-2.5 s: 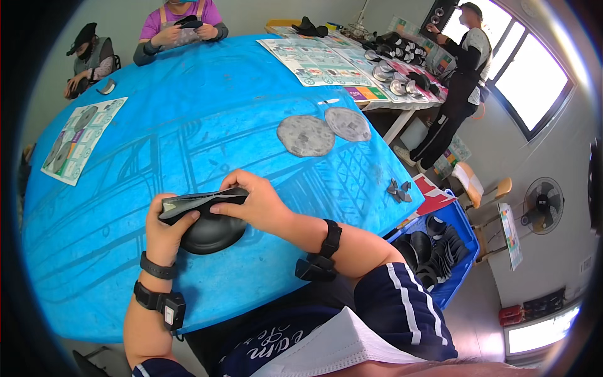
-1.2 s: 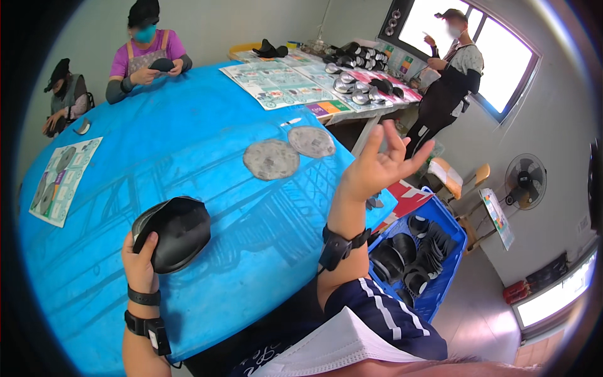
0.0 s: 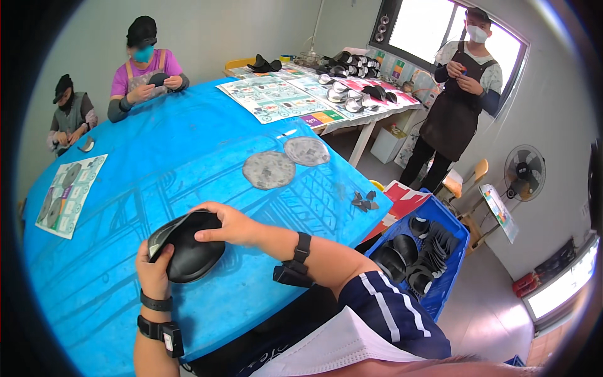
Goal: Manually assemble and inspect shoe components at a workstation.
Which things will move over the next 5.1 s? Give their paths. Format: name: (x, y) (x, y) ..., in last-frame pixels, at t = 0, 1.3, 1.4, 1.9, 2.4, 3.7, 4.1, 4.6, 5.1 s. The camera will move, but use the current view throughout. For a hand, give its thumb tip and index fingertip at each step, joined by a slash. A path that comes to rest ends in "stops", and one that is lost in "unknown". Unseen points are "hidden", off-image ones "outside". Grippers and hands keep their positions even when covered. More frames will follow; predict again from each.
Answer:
black shoe piece with gray lining: (191, 246) (191, 259) (192, 259) (190, 269) (205, 268) (201, 270) (201, 272) (202, 268) (202, 264)
left hand: (168, 244)/(162, 234) (159, 247)/(162, 245) (157, 248)/(160, 245) (159, 257)/(162, 250) (173, 262)/(176, 249) (183, 263)/(183, 251) (186, 264)/(188, 251) (191, 264)/(194, 247) (199, 267)/(198, 241)
right hand: (196, 236)/(188, 214) (201, 234)/(204, 231) (202, 234)/(204, 230) (202, 243)/(193, 236) (218, 239)/(215, 234) (212, 249)/(208, 245) (214, 255)/(207, 255) (212, 254)/(201, 254) (207, 253)/(200, 253)

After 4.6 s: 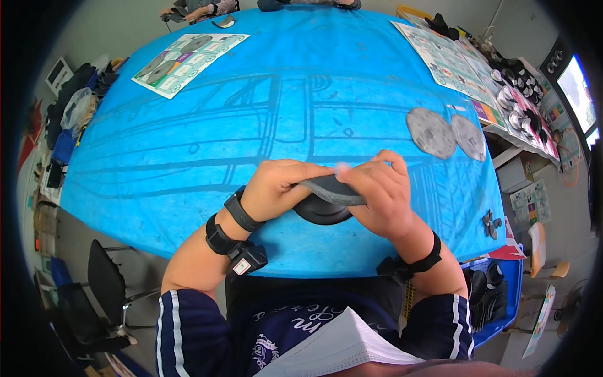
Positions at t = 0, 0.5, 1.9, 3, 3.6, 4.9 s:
black shoe piece with gray lining: (325, 197) (330, 194) (329, 167) (326, 191) (316, 179) (323, 165)
left hand: (313, 184)/(329, 170) (320, 192)/(338, 166) (307, 184)/(334, 158) (304, 177)/(326, 162) (301, 166)/(309, 155) (305, 159)/(315, 141)
right hand: (347, 188)/(338, 184) (345, 186)/(340, 183) (340, 188)/(340, 187) (346, 187)/(349, 188) (345, 181)/(339, 173) (348, 171)/(347, 144)

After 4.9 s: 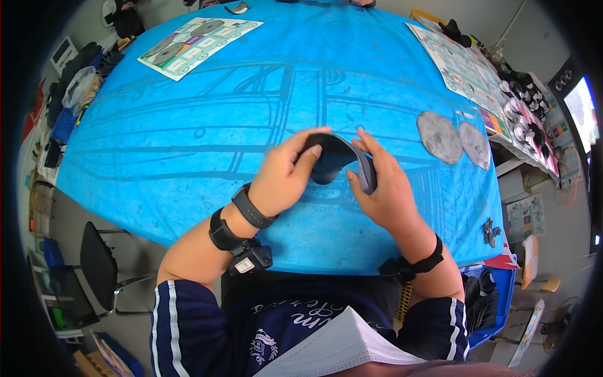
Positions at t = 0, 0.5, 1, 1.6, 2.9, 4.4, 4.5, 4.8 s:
black shoe piece with gray lining: (335, 158) (328, 130) (335, 184) (335, 196) (317, 203) (331, 193) (334, 200) (331, 210)
left hand: (318, 151)/(328, 133) (318, 140)/(303, 111) (324, 157)/(340, 131) (327, 165)/(343, 155) (308, 173)/(331, 163) (316, 170)/(334, 159) (314, 178)/(333, 167) (317, 188)/(334, 182)
right hand: (359, 166)/(361, 139) (349, 164)/(361, 132) (354, 174)/(346, 152) (342, 180)/(349, 165) (329, 189)/(326, 171) (337, 164)/(334, 153) (345, 172)/(339, 160) (343, 186)/(336, 178)

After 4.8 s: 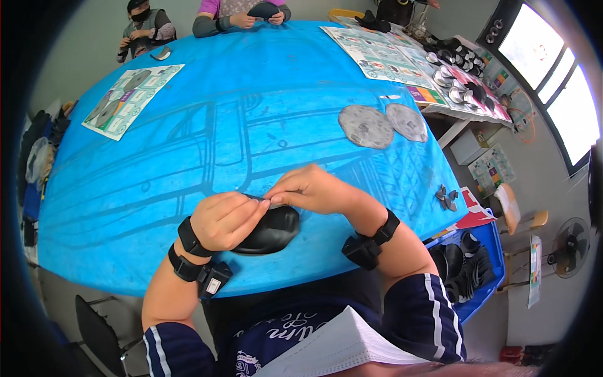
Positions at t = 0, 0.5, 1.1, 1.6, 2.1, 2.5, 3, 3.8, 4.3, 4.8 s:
black shoe piece with gray lining: (269, 228) (270, 228) (267, 208) (254, 203) (253, 195) (242, 184) (242, 180) (240, 180) (237, 179) (253, 181)
left hand: (251, 211)/(262, 202) (249, 210)/(264, 201) (250, 198)/(241, 194) (254, 183)/(254, 195) (266, 195)/(260, 205) (262, 198)/(261, 205) (267, 205)/(256, 209) (263, 209)/(256, 211) (265, 215)/(261, 215) (255, 223)/(249, 222)
right hand: (275, 202)/(268, 197) (273, 197)/(255, 195) (274, 173)/(262, 180) (267, 194)/(260, 181) (269, 202)/(277, 198) (268, 203)/(277, 201) (274, 213)/(280, 203) (273, 211)/(276, 204) (274, 218)/(279, 210) (281, 230)/(291, 225)

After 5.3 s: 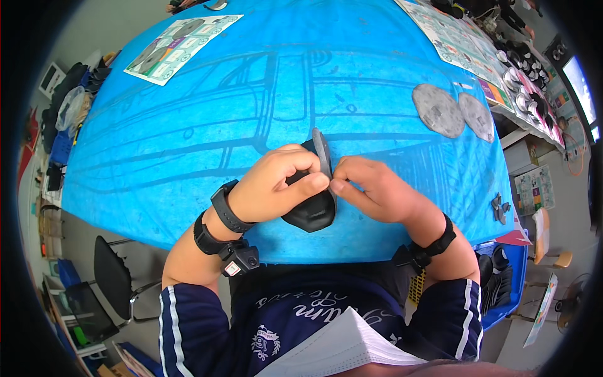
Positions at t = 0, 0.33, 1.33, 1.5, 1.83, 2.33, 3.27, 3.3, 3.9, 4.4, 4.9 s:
black shoe piece with gray lining: (313, 184) (311, 178) (303, 162) (304, 158) (302, 156) (305, 153) (311, 153) (312, 152) (316, 159) (317, 170) (309, 159)
left hand: (329, 182)/(313, 183) (328, 187)/(307, 190) (320, 189)/(308, 190) (325, 186)/(314, 187) (326, 183)/(324, 182) (326, 181)/(322, 182) (322, 176)/(316, 181) (322, 176)/(317, 182) (319, 181)/(321, 186) (320, 202)/(326, 201) (322, 200)/(328, 196)
right hand: (332, 189)/(339, 186) (330, 182)/(333, 181) (324, 183)/(326, 180) (330, 181)/(332, 177) (337, 173)/(339, 175) (333, 172)/(341, 175) (325, 178)/(335, 179) (324, 179)/(335, 179) (329, 190)/(334, 188) (331, 207)/(342, 207) (329, 215)/(352, 200)

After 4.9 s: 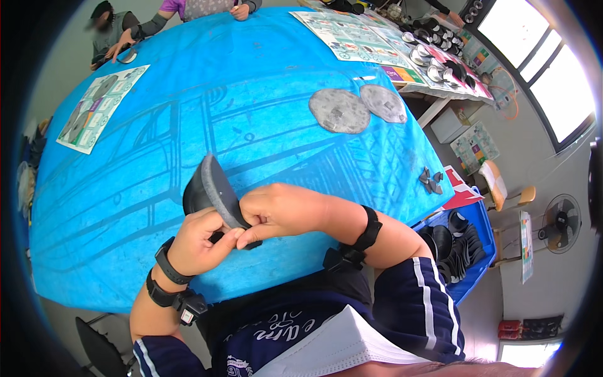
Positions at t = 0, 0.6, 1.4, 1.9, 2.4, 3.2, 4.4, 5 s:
black shoe piece with gray lining: (214, 198) (227, 219) (229, 215) (220, 203) (243, 236) (219, 206) (235, 230) (224, 211)
left hand: (236, 232)/(241, 227) (248, 259)/(250, 256) (242, 234)/(231, 238) (244, 226)/(241, 232) (249, 254)/(253, 258) (246, 241)/(239, 242) (235, 244)/(245, 254) (257, 250)/(255, 250)
right hand: (246, 245)/(266, 224) (261, 261)/(270, 253) (250, 239)/(263, 222) (252, 228)/(258, 218) (259, 251)/(273, 245) (252, 241)/(268, 230) (255, 232)/(275, 240) (249, 243)/(265, 233)

